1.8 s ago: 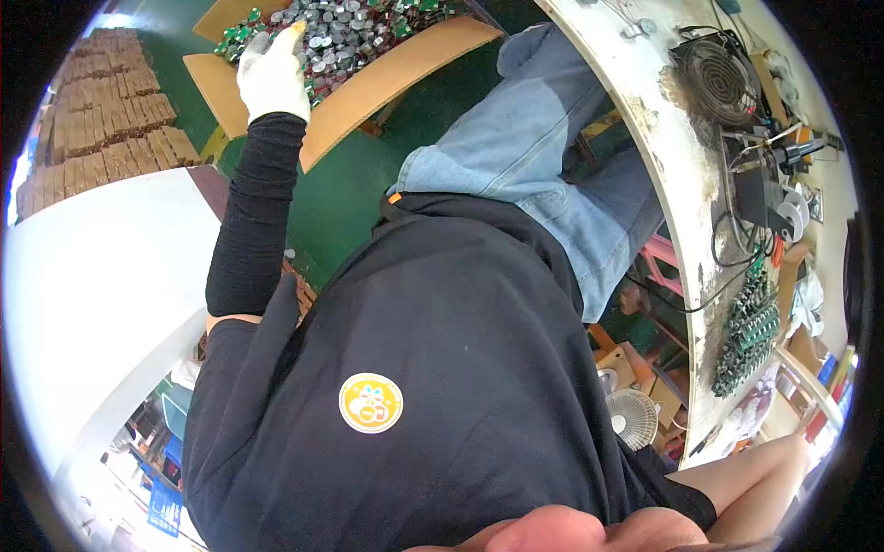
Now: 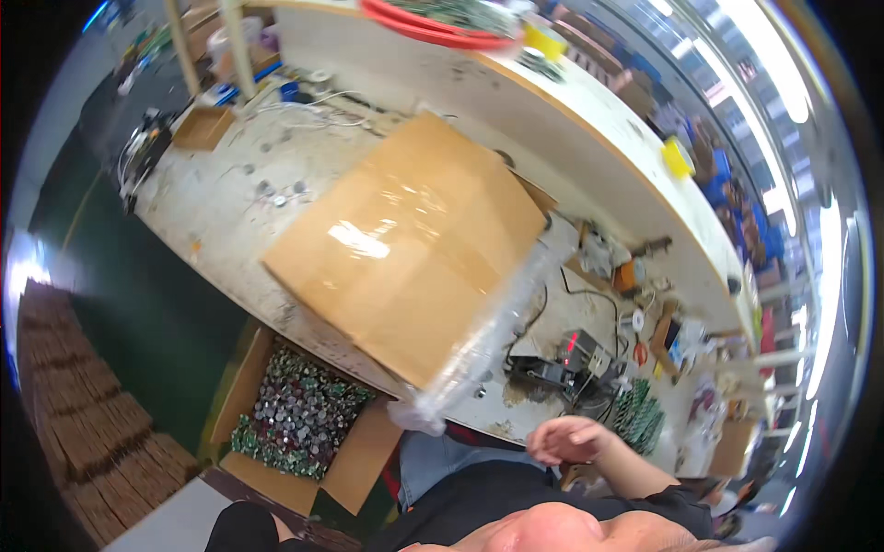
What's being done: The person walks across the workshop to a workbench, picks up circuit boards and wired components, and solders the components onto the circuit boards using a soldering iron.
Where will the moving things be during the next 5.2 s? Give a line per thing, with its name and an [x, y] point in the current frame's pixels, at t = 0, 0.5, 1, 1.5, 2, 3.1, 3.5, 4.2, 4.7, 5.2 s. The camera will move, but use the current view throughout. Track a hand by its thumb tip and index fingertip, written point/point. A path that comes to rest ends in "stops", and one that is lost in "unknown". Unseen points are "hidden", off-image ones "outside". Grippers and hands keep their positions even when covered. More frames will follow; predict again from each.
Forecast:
right hand: [579, 440]/[536, 447] [491, 463]/[452, 474] [533, 503]/[484, 502] [580, 515]/[560, 515] outside outside outside outside outside outside

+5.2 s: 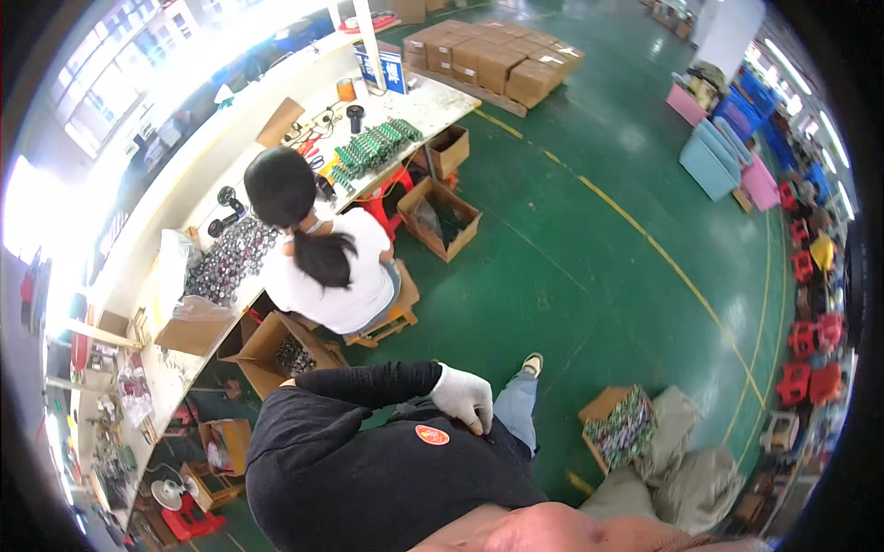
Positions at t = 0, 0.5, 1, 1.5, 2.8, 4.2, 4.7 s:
black handheld fan: [356, 119] [356, 119] [356, 119] [356, 119] [365, 104] [358, 87] [358, 87]
left hand: [476, 435]/[483, 433] [570, 243]/[578, 241] [526, 122]/[521, 135] [454, 102]/[459, 111] [338, 128]/[346, 131] [346, 106]/[350, 113] [352, 103]/[350, 109]
right hand: [516, 440]/[515, 445] [609, 299]/[608, 309] [544, 164]/[546, 168] [368, 131]/[374, 133] [372, 118]/[371, 120] [359, 103]/[357, 105] [362, 106]/[358, 107]

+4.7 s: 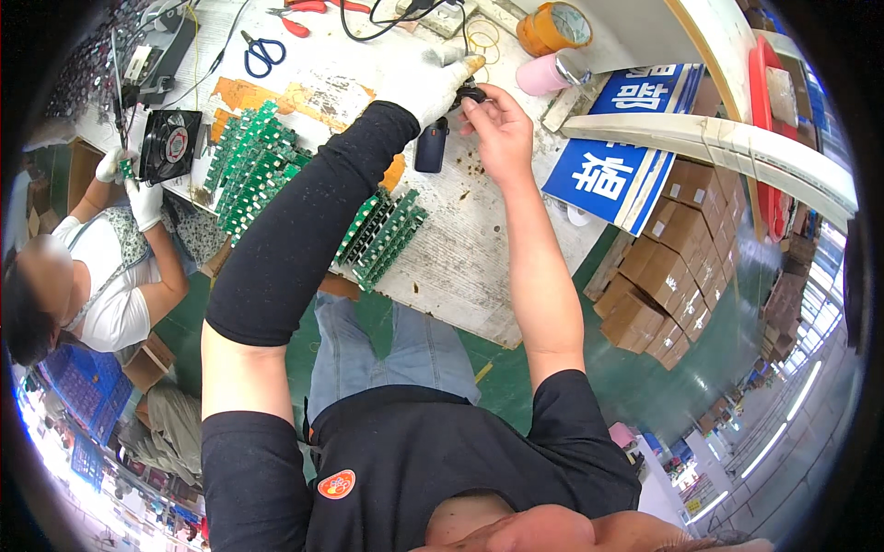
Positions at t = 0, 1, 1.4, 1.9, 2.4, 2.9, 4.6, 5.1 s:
small black gadget with charging lead: [471, 95] [474, 93] [480, 91] [492, 77] hidden hidden hidden hidden
left hand: [473, 68]/[464, 63] [473, 76]/[467, 76] [475, 78]/[468, 82] [478, 71]/[469, 73] [412, 366]/[406, 355] [384, 379]/[376, 370] [266, 460]/[266, 460] [164, 389]/[164, 389]
right hand: [465, 103]/[468, 89] [467, 95]/[466, 90] [473, 92]/[472, 88] [481, 75]/[488, 61] [500, 37]/[501, 37] [508, 44]/[507, 35] [219, 357]/[227, 353] [155, 333]/[162, 326]

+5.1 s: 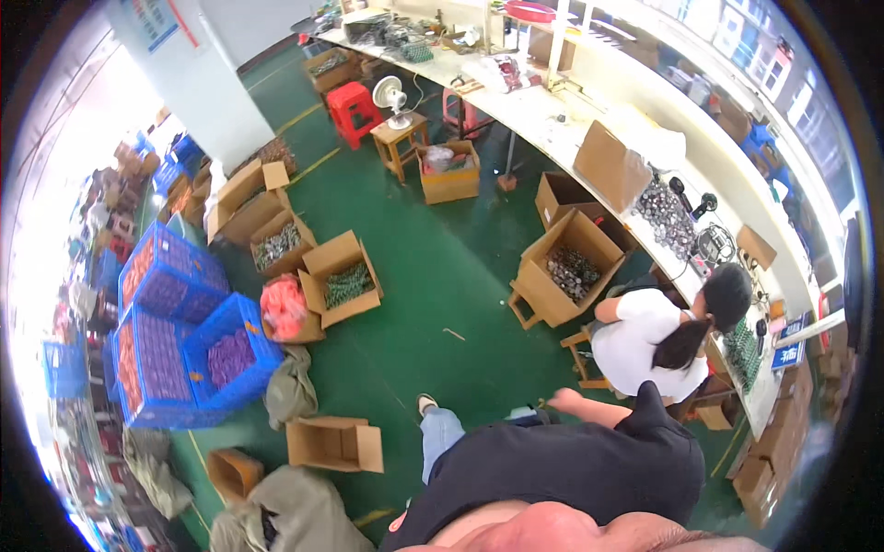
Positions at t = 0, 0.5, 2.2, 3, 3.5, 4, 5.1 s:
red plastic stool: [354, 109] [354, 109] [354, 109] [354, 109] [354, 109] [371, 101] hidden
left hand: [406, 482]/[403, 483] [278, 307]/[277, 312] [335, 95]/[332, 97] [327, 77]/[325, 78] [356, 77]/[356, 79] [361, 96]/[363, 97] [365, 80]/[365, 85]
right hand: [544, 415]/[552, 413] [493, 338]/[490, 344] [363, 99]/[366, 101] [391, 119]/[398, 126] [412, 128]/[417, 134] unknown

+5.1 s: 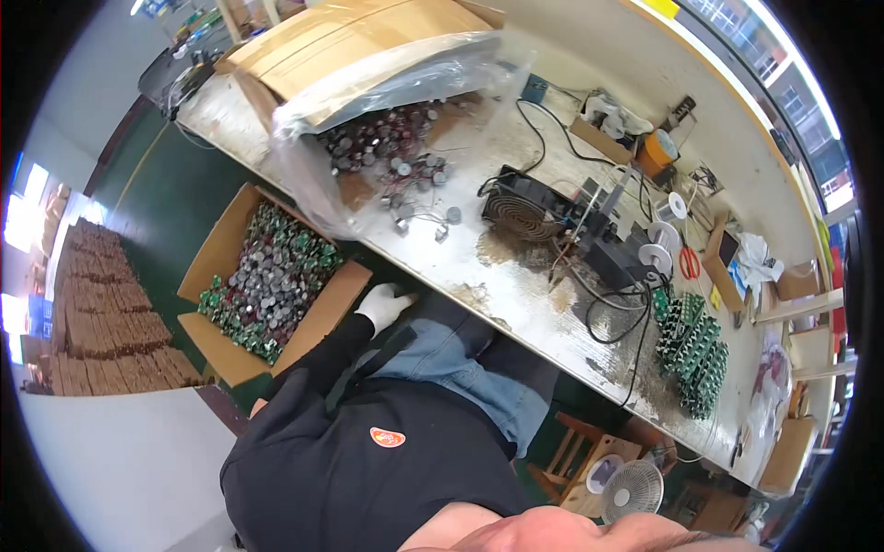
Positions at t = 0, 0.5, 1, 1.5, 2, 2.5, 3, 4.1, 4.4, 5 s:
small green circuit board: hidden hidden hidden hidden hidden hidden [679, 281] [565, 336] [554, 320] [539, 313]
round silver wired component: hidden hidden hidden hidden [458, 223] [483, 281] [481, 275] [492, 314] [499, 305] [513, 316]
left hand: [418, 299]/[411, 297] [447, 157]/[432, 149] [424, 133]/[421, 133] [445, 189]/[451, 195] [467, 235]/[465, 232] [488, 270]/[489, 269] [490, 287]/[487, 286] [509, 294]/[505, 300] [520, 302]/[513, 306] [525, 307]/[519, 312]
right hand: [531, 388]/[526, 386] [517, 414]/[513, 412] [624, 406]/[625, 407] [681, 326]/[690, 330] [674, 319]/[686, 329] [697, 303]/[702, 306] [659, 302]/[663, 301] [560, 340]/[573, 328] [548, 329]/[556, 316] [539, 323]/[549, 303]

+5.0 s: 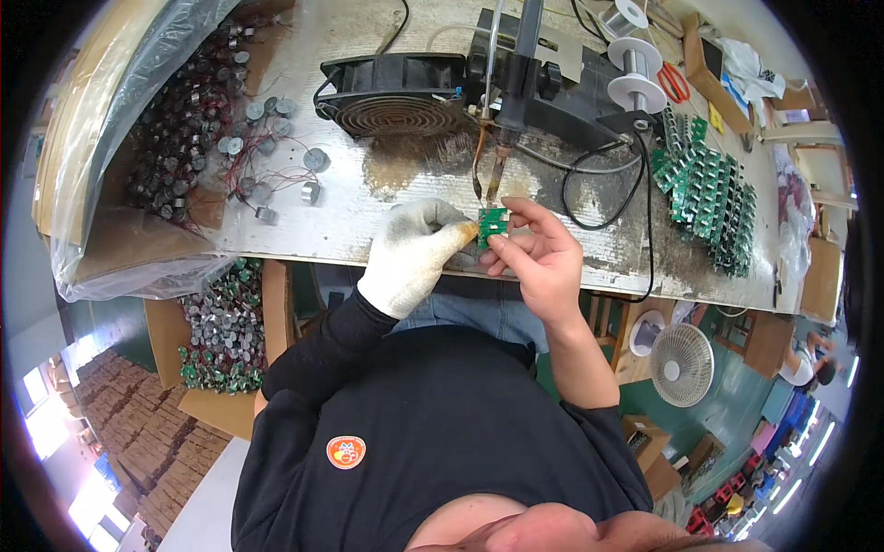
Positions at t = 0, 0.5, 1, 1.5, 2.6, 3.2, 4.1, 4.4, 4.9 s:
small green circuit board: [493, 225] [495, 222] [496, 219] [494, 225] [492, 229] [517, 220] [517, 211] [507, 214] [492, 221]
round silver wired component: [459, 243] [461, 243] [463, 244] [460, 248] [457, 251] [415, 215] [414, 176] [405, 181] [398, 179]
round silver wired component: [309, 193] [309, 193] [309, 193] [309, 193] [309, 193] [309, 193] [316, 191] [381, 212] [436, 233]
right hand: [498, 240]/[501, 204] [497, 240]/[510, 205] [498, 239]/[514, 203] [495, 247]/[510, 212] [492, 250]/[508, 216] [521, 235]/[535, 208] [521, 228]/[534, 199] [511, 237]/[524, 201] [497, 244]/[508, 206]

